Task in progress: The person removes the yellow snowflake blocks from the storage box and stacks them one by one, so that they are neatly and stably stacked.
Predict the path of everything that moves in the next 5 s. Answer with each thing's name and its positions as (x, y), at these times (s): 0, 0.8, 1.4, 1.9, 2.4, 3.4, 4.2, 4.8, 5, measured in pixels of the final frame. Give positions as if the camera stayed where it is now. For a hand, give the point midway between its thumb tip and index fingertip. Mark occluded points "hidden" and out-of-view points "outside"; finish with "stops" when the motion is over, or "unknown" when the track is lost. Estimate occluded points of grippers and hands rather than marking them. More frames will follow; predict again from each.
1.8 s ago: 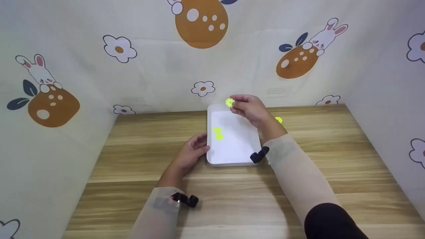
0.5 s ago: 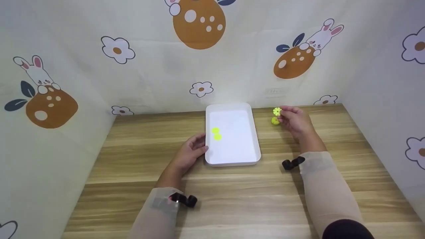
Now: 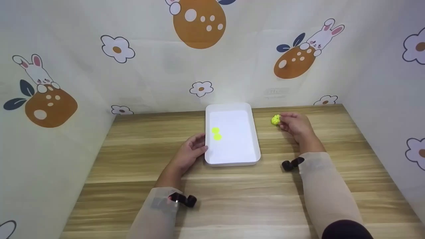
right hand: (277, 118) (278, 116) (260, 114) (246, 116) (224, 108) (213, 121) (213, 131) (214, 131) (214, 127)

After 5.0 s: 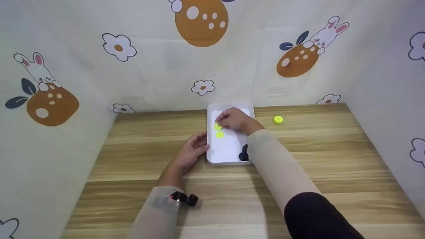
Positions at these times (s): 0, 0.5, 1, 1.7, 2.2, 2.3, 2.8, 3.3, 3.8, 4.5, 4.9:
yellow snowflake block: (218, 126) (218, 123) (217, 113) (259, 108) (272, 108) (274, 108) (278, 114) (278, 118) stops
right hand: (215, 126) (216, 122) (216, 112) (259, 106) (273, 106) (274, 107) (280, 113) (280, 117) (276, 112) (241, 109) (222, 108)

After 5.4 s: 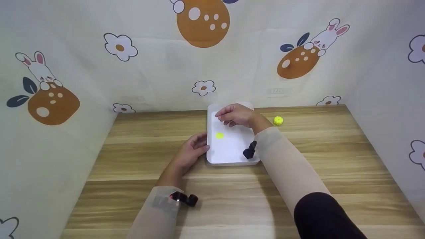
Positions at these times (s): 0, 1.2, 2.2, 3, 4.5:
yellow snowflake block: (220, 135) (219, 134) (217, 132) (218, 127) (273, 109)
right hand: (215, 121) (218, 136) (216, 135) (216, 127) (274, 109)

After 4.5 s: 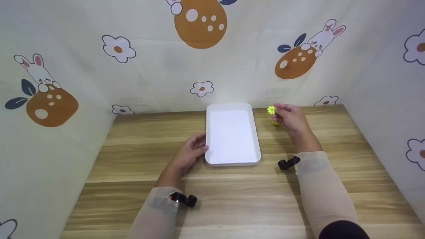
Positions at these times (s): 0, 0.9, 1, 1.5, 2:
yellow snowflake block: (271, 110) (277, 119) stops
right hand: (272, 109) (278, 118) (278, 118) (279, 119) (278, 111)

